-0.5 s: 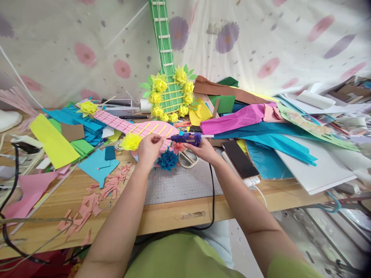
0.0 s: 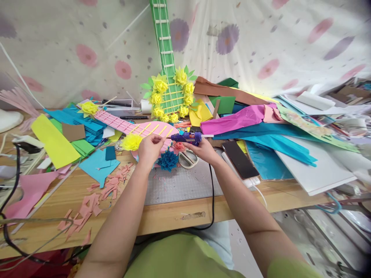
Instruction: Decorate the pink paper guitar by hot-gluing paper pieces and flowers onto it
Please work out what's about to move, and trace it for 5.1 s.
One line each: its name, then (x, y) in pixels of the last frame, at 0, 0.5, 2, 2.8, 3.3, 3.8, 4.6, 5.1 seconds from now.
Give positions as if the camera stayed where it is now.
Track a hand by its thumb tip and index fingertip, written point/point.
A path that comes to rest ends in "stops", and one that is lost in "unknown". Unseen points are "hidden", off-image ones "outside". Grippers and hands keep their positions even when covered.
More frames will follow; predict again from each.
purple hot glue gun: (190, 138) (191, 135) hidden (210, 134) stops
pink paper guitar with flowers: (139, 131) (139, 131) (141, 131) (149, 135) (144, 133) (140, 132) (130, 136) (132, 135)
small thin paper strip: (165, 138) (164, 138) (177, 128) (194, 144) (194, 146) (193, 148) (189, 140) (190, 147)
left hand: (166, 138)/(163, 141) (166, 139)/(163, 141) (175, 141)/(177, 125) (153, 133)/(156, 125) unknown
right hand: (182, 144)/(181, 139) (184, 141)/(184, 140) (182, 140)/(179, 130) (194, 142)/(199, 139) (196, 144)/(201, 143) (196, 145)/(201, 144) (191, 137)/(197, 136) (192, 142)/(197, 139)

